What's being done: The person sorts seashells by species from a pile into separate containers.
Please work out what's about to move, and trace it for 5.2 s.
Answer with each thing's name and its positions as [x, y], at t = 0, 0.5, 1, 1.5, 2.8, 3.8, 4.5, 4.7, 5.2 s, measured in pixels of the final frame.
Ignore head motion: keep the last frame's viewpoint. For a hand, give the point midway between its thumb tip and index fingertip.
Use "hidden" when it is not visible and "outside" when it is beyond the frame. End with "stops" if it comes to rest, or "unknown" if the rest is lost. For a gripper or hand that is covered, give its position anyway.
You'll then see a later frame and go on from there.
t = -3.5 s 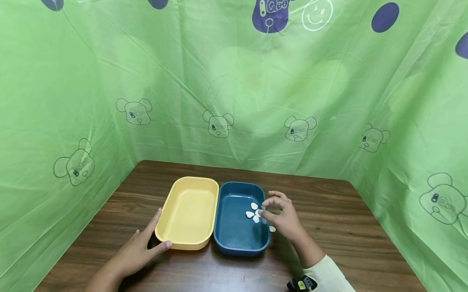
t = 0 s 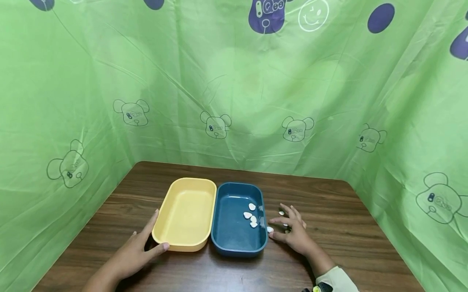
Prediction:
white seashell: [270, 230] [270, 230] [271, 229] [273, 229] [274, 220] [268, 212] stops
right hand: [269, 231] [268, 233] [269, 233] [273, 233] [277, 226] [273, 213] [267, 215] stops

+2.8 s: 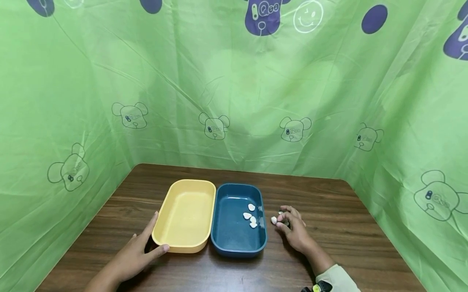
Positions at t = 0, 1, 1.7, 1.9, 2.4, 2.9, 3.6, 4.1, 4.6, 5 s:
white seashell: [273, 220] [268, 212] [268, 211] [268, 211] [270, 211] [271, 208] [272, 203] [263, 203] [254, 204] [249, 209]
right hand: [277, 226] [273, 213] [267, 215] [267, 215] [269, 214] [271, 211] [272, 207] [263, 207] [253, 208] [247, 209]

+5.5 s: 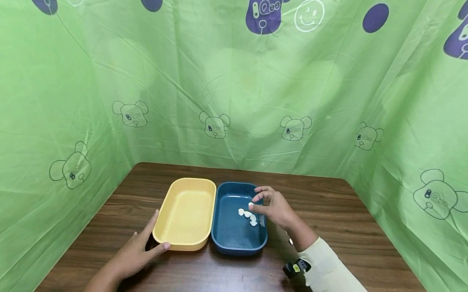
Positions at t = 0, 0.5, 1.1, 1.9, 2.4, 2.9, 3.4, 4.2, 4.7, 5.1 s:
right hand: [250, 208] [260, 209] [275, 207] [285, 207] [288, 209] [285, 210] stops

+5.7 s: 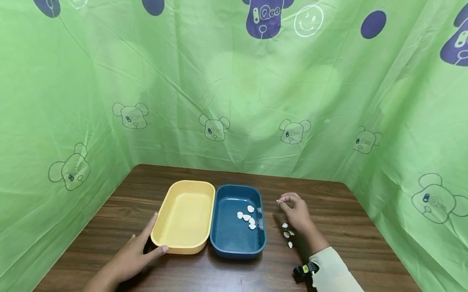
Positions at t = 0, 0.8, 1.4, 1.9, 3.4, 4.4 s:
small cream seashell: [279, 200] [250, 197] [222, 205] [209, 209] hidden hidden
right hand: [278, 203] [249, 200] [221, 207] [205, 211] [222, 204] [261, 199]

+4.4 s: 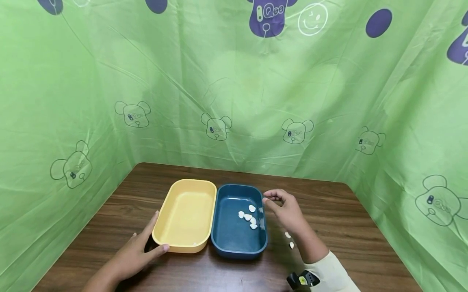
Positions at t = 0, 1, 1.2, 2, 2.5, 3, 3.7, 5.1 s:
small cream seashell: [286, 225] [286, 225] [286, 225] [286, 225] [286, 225] [286, 225] [286, 224] [286, 215]
right hand: [263, 199] [283, 209] [284, 212] [288, 220] [287, 224] [286, 226] [286, 227] [286, 218]

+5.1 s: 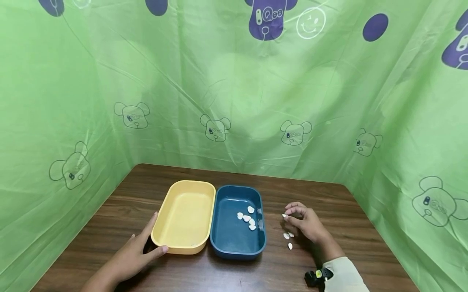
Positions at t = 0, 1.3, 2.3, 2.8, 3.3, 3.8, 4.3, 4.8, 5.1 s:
small cream seashell: [284, 216] [267, 198] [234, 197] [216, 201] [203, 205] [202, 220] [201, 236] stops
right hand: [285, 219] [265, 201] [232, 200] [213, 204] [199, 207] [196, 205] [201, 205] [216, 202] [225, 200]

